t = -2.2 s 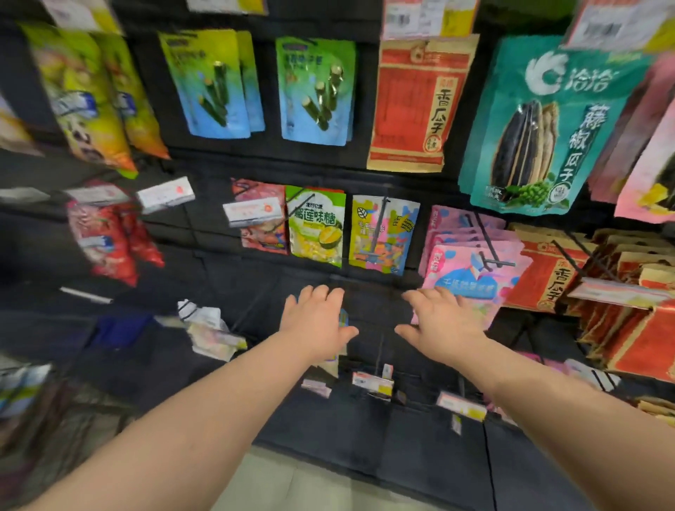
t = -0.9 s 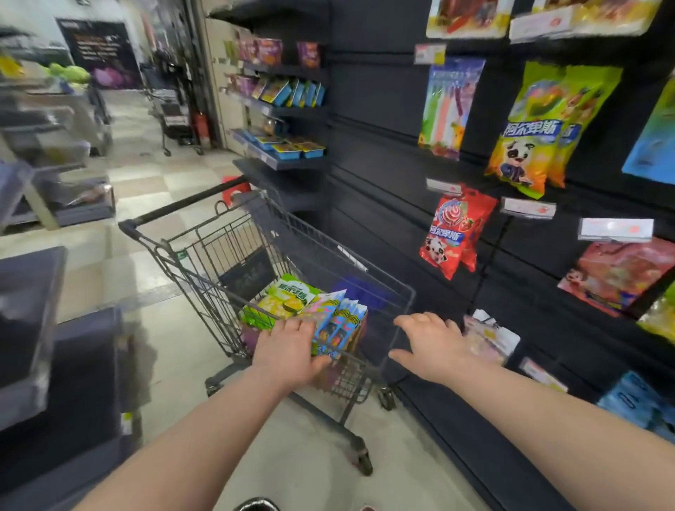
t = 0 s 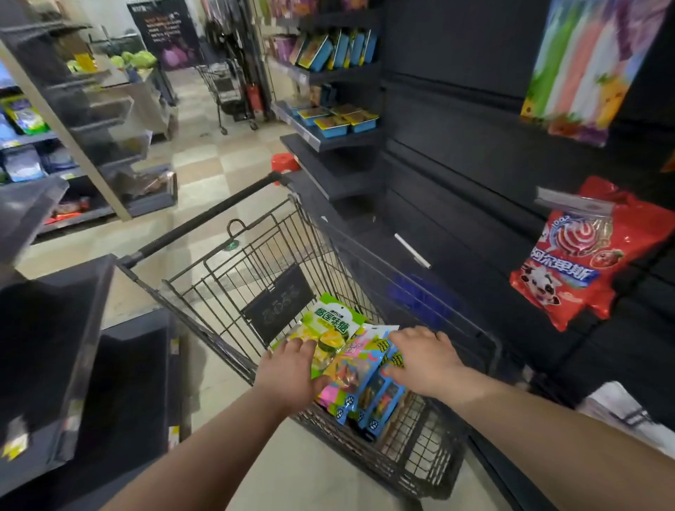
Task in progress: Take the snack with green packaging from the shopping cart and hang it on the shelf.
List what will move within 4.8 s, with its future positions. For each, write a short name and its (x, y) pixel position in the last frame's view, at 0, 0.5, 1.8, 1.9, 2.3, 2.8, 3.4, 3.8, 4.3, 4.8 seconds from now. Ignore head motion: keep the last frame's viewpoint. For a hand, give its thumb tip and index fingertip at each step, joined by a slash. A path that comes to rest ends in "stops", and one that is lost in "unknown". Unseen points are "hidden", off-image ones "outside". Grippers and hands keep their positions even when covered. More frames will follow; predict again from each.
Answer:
green durian candy bag: (320, 332) (320, 332) (320, 336) (320, 338) (321, 341) (336, 339) (356, 357) (353, 353) (364, 333) (414, 362)
green durian candy bag: hidden hidden hidden hidden hidden (308, 328) (315, 333) (311, 329) (309, 301) (347, 309)
left hand: (331, 372)/(313, 333) (334, 342)/(323, 313) (308, 326)/(299, 315) (309, 328)/(298, 318) (308, 331)/(306, 325) (310, 328)/(308, 323) (319, 323)/(315, 321) (314, 321)/(314, 321) (309, 289)/(311, 288) (352, 294)/(354, 289)
right hand: (381, 363)/(388, 332) (376, 341)/(385, 319) (333, 333)/(350, 329) (332, 335)/(354, 332) (334, 334)/(345, 336) (352, 327)/(356, 330) (366, 335)/(376, 344) (364, 332)/(370, 338) (380, 311)/(381, 315) (436, 340)/(439, 343)

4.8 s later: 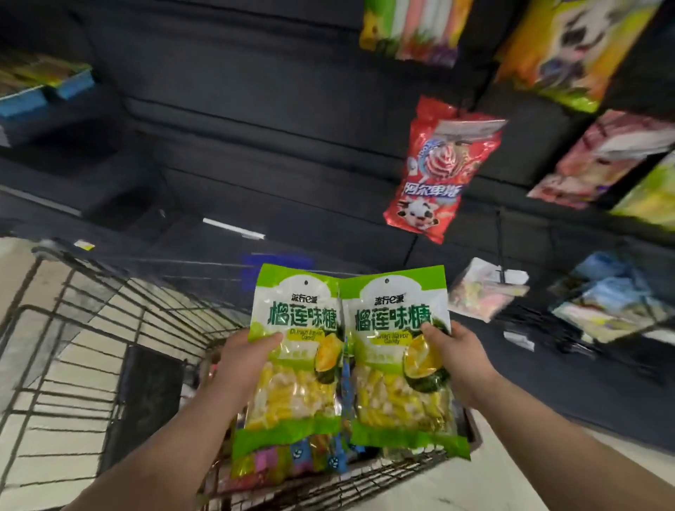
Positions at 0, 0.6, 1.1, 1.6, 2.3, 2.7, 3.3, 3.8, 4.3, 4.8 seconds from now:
green durian candy bag: (403, 358) outside outside outside outside outside outside outside outside outside
green durian candy bag: (293, 360) (642, 468) outside outside outside outside outside outside outside outside
left hand: (285, 338)/(283, 331) (609, 412)/(608, 395) outside outside (673, 270)/(672, 262) outside outside outside outside outside
right hand: (420, 325)/(419, 325) outside outside outside outside outside outside outside outside outside

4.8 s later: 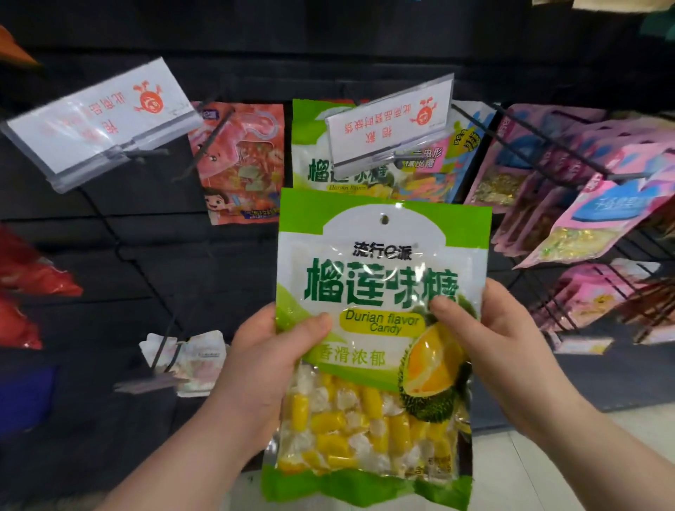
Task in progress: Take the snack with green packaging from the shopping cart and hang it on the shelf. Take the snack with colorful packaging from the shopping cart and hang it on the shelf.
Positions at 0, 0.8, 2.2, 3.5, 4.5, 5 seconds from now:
green durian candy bag: (374, 346) (391, 307) (372, 269) (352, 207) stops
left hand: (331, 328)/(335, 306) (348, 280)/(348, 265) (339, 257)/(337, 246) (315, 277)/(287, 210) outside unknown
right hand: (421, 300)/(425, 281) (433, 241)/(434, 230) (412, 184)/(409, 188) (380, 275)/(396, 223) unknown

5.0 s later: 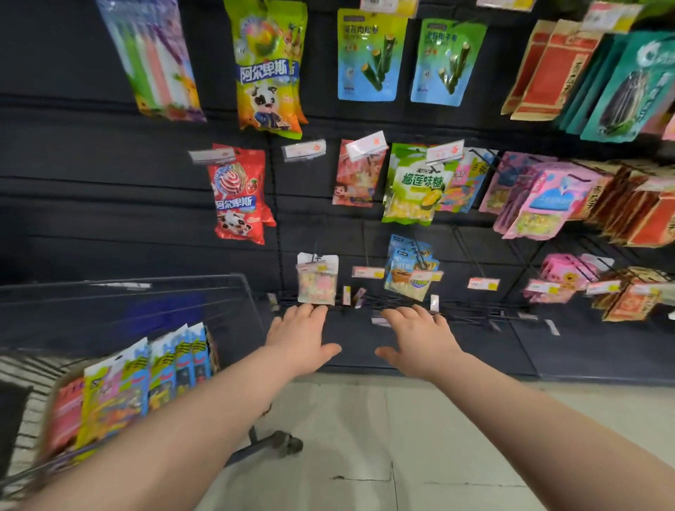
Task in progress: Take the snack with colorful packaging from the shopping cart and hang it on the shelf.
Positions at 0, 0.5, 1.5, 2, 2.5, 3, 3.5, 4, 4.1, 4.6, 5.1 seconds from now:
colorful gummy worm bag: (114, 398) (114, 398) (114, 398) (114, 398) (121, 399) (122, 397) (77, 395) (48, 355) (62, 350) (134, 328) (300, 350)
colorful gummy worm bag: (161, 374) (161, 374) (161, 374) (161, 374) (164, 381) (163, 380) (144, 357) (130, 326) (130, 321) (202, 320) (389, 367)
left hand: (341, 339)/(325, 301) (164, 354)/(158, 319) (65, 386)/(50, 374) (100, 391)/(78, 386) (114, 382)/(89, 394) (107, 377)/(104, 386) (54, 377)/(58, 390) (22, 323)/(45, 337) (35, 317)/(54, 330) (122, 289)/(123, 292) (285, 297)/(289, 301)
right hand: (374, 343)/(381, 305) (206, 335)/(223, 303) (144, 357)/(155, 340) (162, 360)/(180, 349) (163, 366)/(171, 366) (161, 365)/(167, 367) (157, 334)/(155, 339) (161, 289)/(163, 292) (166, 283)/(160, 290) (240, 281)/(231, 290) (428, 318)/(415, 327)

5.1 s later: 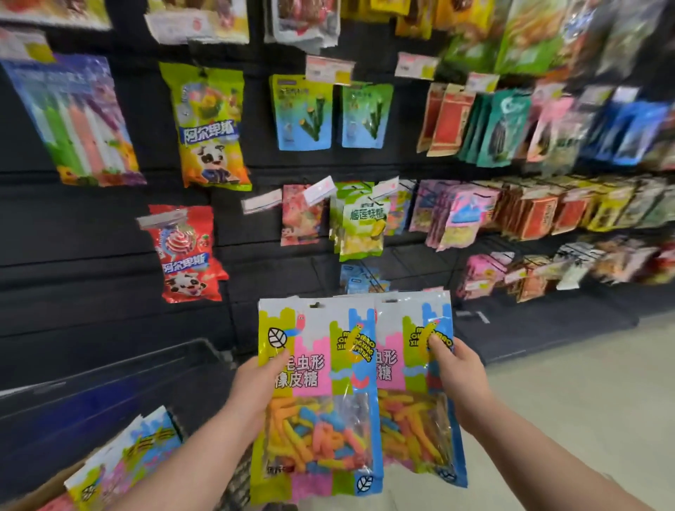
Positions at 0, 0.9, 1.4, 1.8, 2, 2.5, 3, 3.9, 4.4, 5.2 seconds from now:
colorful gummy worm bag: (319, 398) (429, 347) (418, 293) (408, 284) (407, 281) (410, 276) (410, 276) (412, 272) (433, 265) (425, 258)
colorful gummy worm bag: (411, 388) (534, 341) (493, 270) (467, 254) (462, 251) (452, 240) (450, 237) (421, 215) (434, 201) (434, 201)
left hand: (291, 349)/(293, 352) (424, 299)/(431, 301) (410, 252)/(414, 254) (398, 244)/(400, 247) (397, 242)/(400, 243) (405, 241)/(408, 243) (407, 242)/(408, 245) (410, 239)/(413, 241) (428, 231)/(428, 233) (421, 226)/(422, 228)
right hand: (428, 335)/(419, 346) (546, 300)/(538, 310) (500, 243)/(493, 249) (477, 231)/(471, 236) (472, 230)/(466, 236) (460, 223)/(456, 228) (456, 220)/(453, 224) (437, 213)/(437, 218) (455, 221)/(451, 226) (445, 212)/(447, 218)

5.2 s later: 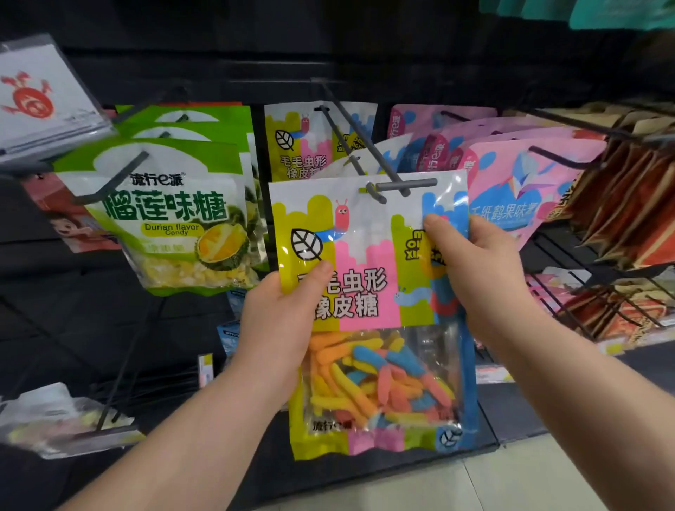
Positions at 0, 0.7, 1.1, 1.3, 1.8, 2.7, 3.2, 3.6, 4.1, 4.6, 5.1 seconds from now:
colorful gummy worm bag: (377, 314) (347, 234) (347, 252) (351, 237) (351, 237) (351, 237) (351, 237) (351, 237) hidden hidden hidden
left hand: (329, 260)/(335, 267) (314, 216)/(302, 220) (315, 261)/(273, 216) (275, 306)/(245, 227) outside/(65, 317) unknown
right hand: (426, 213)/(428, 234) (400, 185)/(403, 197) (389, 243)/(406, 215) (364, 286)/(391, 231) outside/(295, 350) unknown

